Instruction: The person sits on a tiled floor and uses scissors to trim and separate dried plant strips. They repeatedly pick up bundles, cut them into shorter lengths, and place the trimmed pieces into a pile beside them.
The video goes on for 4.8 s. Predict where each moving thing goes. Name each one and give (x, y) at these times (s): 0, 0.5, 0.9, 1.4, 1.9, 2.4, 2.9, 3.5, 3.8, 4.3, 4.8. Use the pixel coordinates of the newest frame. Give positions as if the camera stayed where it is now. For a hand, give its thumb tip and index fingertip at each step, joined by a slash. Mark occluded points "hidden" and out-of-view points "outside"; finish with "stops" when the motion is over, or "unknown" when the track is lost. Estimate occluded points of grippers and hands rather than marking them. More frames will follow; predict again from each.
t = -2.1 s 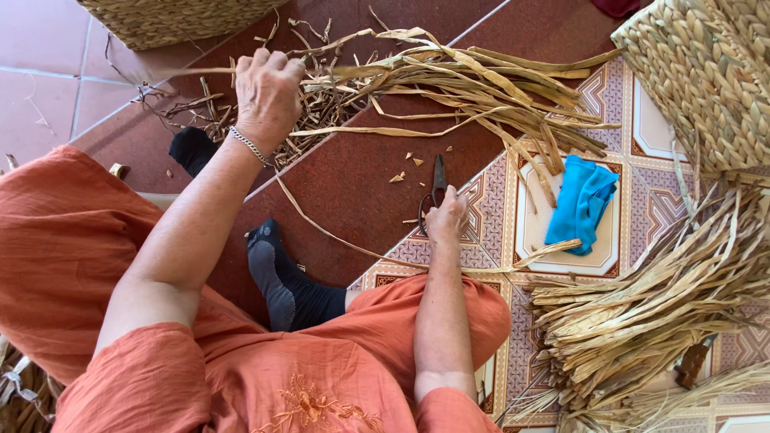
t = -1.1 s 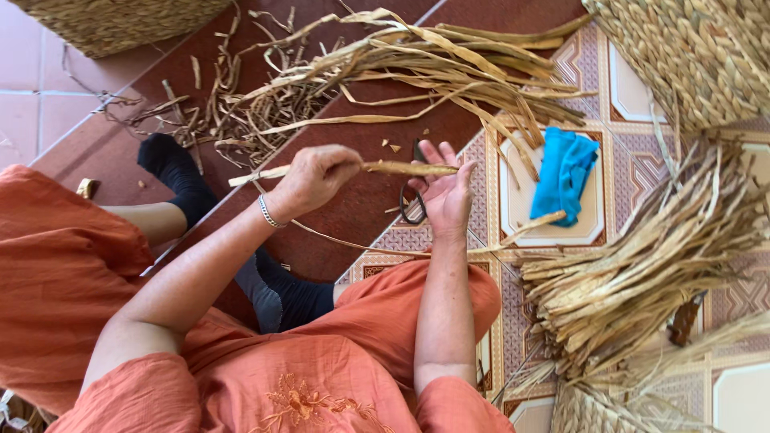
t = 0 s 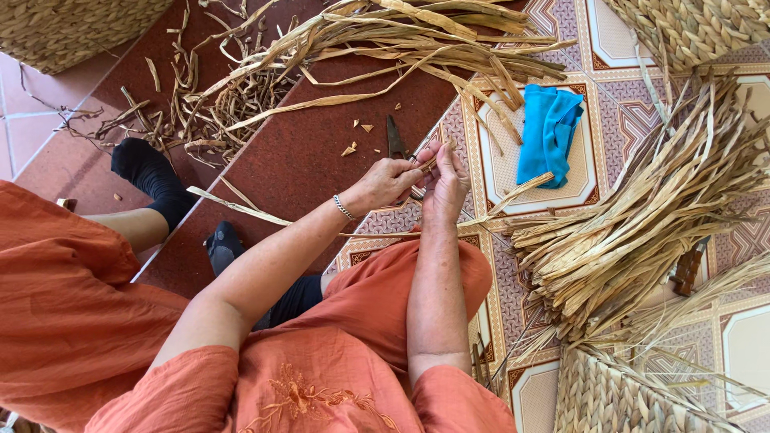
black metal scissors: (399, 154) (399, 154) (399, 154) (399, 154) (399, 154) (399, 154) (399, 154) (401, 181) (408, 181) (425, 171) (428, 165)
dried plant strip: (315, 221) (252, 238) (273, 252) (264, 228) (274, 237) (400, 250) (411, 246) stops
long dried plant strip: (371, 95) (371, 95) (371, 95) (371, 95) (371, 95) (371, 95) (371, 95) (390, 118) (403, 141) (426, 156) (436, 143)
left hand: (420, 171)/(419, 186) (389, 181)/(397, 184) (384, 186)/(392, 187) (365, 165)/(369, 152) (382, 197)/(377, 201) (369, 251)/(379, 234) (372, 241)/(372, 219) (338, 126)/(350, 106) (366, 151)/(368, 145) (360, 164)/(365, 159) (355, 134)/(351, 126)
right hand: (452, 145)/(441, 145) (413, 160)/(421, 150) (415, 165)/(415, 166) (390, 181)/(401, 155) (439, 168)/(434, 168) (538, 194)/(531, 197) (519, 177)/(526, 177) (399, 198)/(412, 185) (410, 187)/(421, 177) (457, 147)/(457, 148) (432, 181)/(441, 165)

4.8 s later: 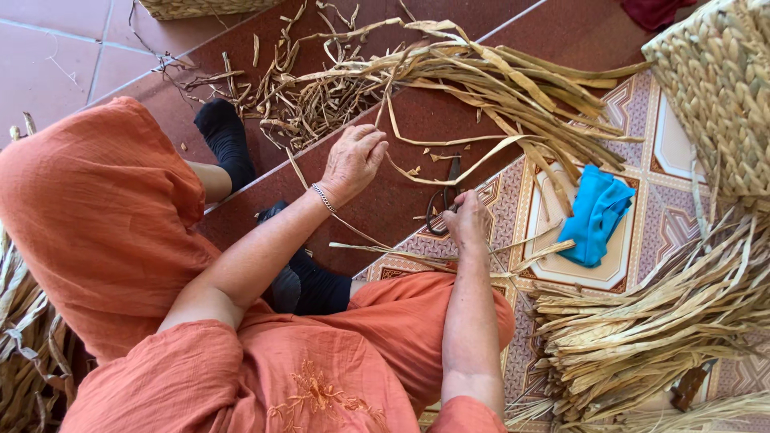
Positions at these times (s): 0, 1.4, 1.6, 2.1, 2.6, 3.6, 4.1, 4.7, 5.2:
black metal scissors: (448, 196) (496, 185) (494, 203) (472, 189) (494, 204) (494, 204) (494, 204) (494, 204) (476, 203)
long dried plant strip: (463, 176) (439, 161) (420, 159) (423, 161) (417, 185) (365, 220) (423, 266) (443, 276) (443, 276)
bent dried plant strip: (448, 142) (448, 142) (448, 142) (448, 142) (448, 142) (448, 142) (448, 142) (448, 142) (437, 175)
left hand: (384, 144)/(382, 135) (346, 141)/(351, 135) (305, 132)/(305, 125) (416, 185)/(423, 167) (400, 192)/(422, 185) (474, 205)/(464, 218) (399, 263)/(391, 260) (398, 227)/(394, 216) (389, 170)/(394, 168)
right hand: (446, 214)/(460, 201) (485, 181)/(486, 181) (477, 195)/(497, 194) (450, 201)/(479, 187) (503, 179)/(483, 171) (495, 188)/(486, 185) (577, 239)/(572, 237) (534, 217)/(538, 219) (449, 221)/(466, 211)

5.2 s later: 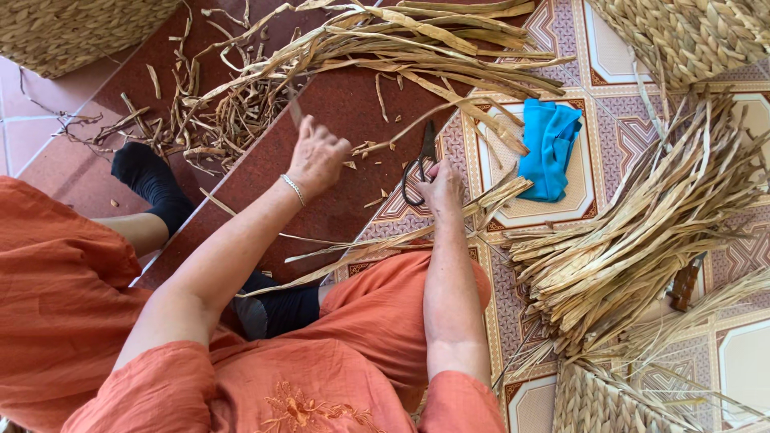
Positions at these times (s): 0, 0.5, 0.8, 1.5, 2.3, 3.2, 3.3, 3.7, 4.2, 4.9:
black metal scissors: (423, 162) (441, 163) (425, 159) (416, 160) (438, 149) (452, 171) stops
bent dried plant strip: (375, 146) (378, 153) (398, 171) (421, 145) (401, 118) (449, 209) (454, 215) hidden hidden hidden
small bunch of trimmed strips: hidden hidden hidden hidden hidden hidden hidden (420, 225) (413, 212) (436, 190)
left hand: (342, 153)/(346, 150) (349, 162)/(345, 159) (371, 196)/(366, 187) (380, 194)/(377, 188) (371, 156)/(371, 154) (349, 241)/(349, 238) (345, 247)/(344, 244) (366, 262)/(366, 234) (373, 259)/(378, 209) (444, 197)/(445, 199)
right hand: (418, 187)/(432, 173) (442, 151)/(458, 148) (436, 160)/(436, 133) (410, 162)/(420, 139) (439, 143)/(450, 143) (513, 150)/(504, 160) (505, 168)/(507, 177) (486, 174)/(528, 187) (492, 161)/(498, 152) (528, 153)/(537, 119)

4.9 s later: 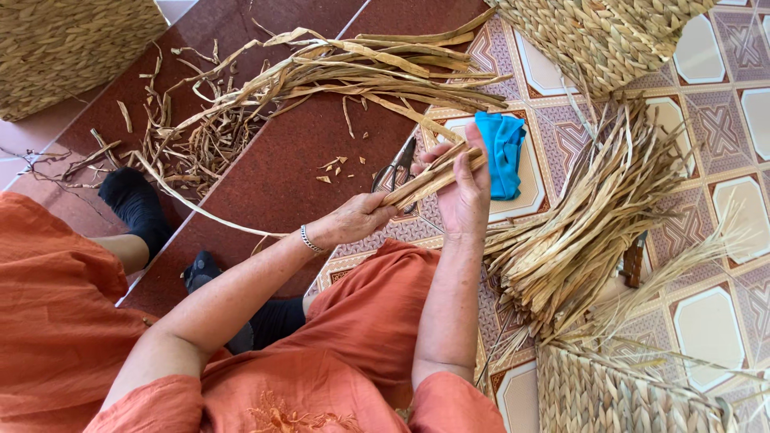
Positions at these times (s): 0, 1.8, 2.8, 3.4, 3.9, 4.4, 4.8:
small bunch of trimmed strips: (385, 202) outside hidden hidden hidden hidden hidden
loose bundle of long dried strips: (349, 70) (349, 70) (349, 70) (349, 70) (349, 70) (348, 108) (319, 108)
left hand: (395, 209)/(397, 212) (358, 218)/(362, 203) (350, 249)/(350, 239) (343, 196)/(344, 192) (343, 132)/(337, 58) (339, 151)/(336, 85) (318, 120)/(317, 101)
right hand: (464, 158)/(471, 128) outside (507, 310)/(524, 279) (551, 424)/(538, 389) unknown

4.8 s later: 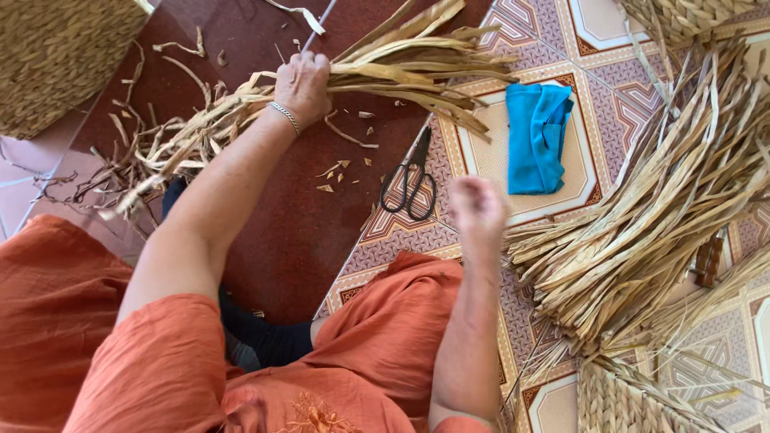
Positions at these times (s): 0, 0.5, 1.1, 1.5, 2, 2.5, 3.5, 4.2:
black metal scissors: (411, 177) (404, 196) (511, 194) (484, 181) (466, 147) (401, 149) (428, 173) (331, 173)
loose bundle of long dried strips: (319, 82) (328, 186) (328, 217) (239, 159) (236, 179) (241, 189) stops
thin curved dried strip: hidden hidden hidden hidden hidden (238, 25) outside (223, 9)
left hand: (328, 90)/(324, 68) (348, 192)/(349, 163) (360, 218)/(372, 197) (262, 159)/(268, 140) (277, 167)/(284, 153) (277, 107)/(278, 119) (253, 50)/(258, 28) (124, 113)/(128, 97)
right hand: (455, 187)/(457, 186) (418, 190)/(426, 174) (517, 202)/(524, 201) (493, 191)/(503, 187) (481, 157)/(485, 145) (403, 163)/(423, 141) (432, 188)/(451, 169) (410, 156)/(346, 130)

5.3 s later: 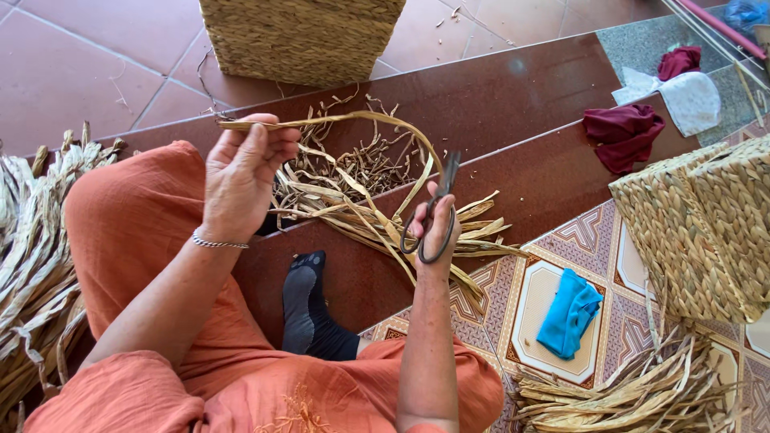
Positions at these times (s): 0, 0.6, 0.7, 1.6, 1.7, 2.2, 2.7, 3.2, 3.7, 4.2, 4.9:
black metal scissors: (436, 209) (414, 287) (380, 269) (366, 302) (366, 302) (366, 302) (366, 302) (366, 302) (366, 302) (366, 302) (357, 304)
thin curved dried strip: (361, 115) (369, 154) (366, 133) (324, 300) (325, 302) (433, 313) outside outside outside hidden hidden
narrow pale dried strip: (400, 263) (400, 263) (400, 263) (400, 263) (400, 263) (400, 263) (400, 263) (400, 263) (400, 263) (400, 263) (386, 255)
left hand: (258, 132)/(270, 126) (309, 143)/(320, 135) (299, 140)/(312, 132) (413, 255)/(414, 267) (416, 265)/(413, 280) (417, 318)/(412, 333) (382, 317)/(392, 303) (366, 331)/(376, 320) (364, 309)/(372, 297) (361, 232)/(363, 229) (383, 264)/(387, 261)
right hand: (449, 199)/(430, 187) (399, 277)/(423, 264) (374, 286)/(390, 265) (423, 253)/(415, 247) (436, 254)/(429, 252) (566, 303)/(556, 303) outside outside outside (438, 386)/(444, 382) (364, 306)/(362, 293)

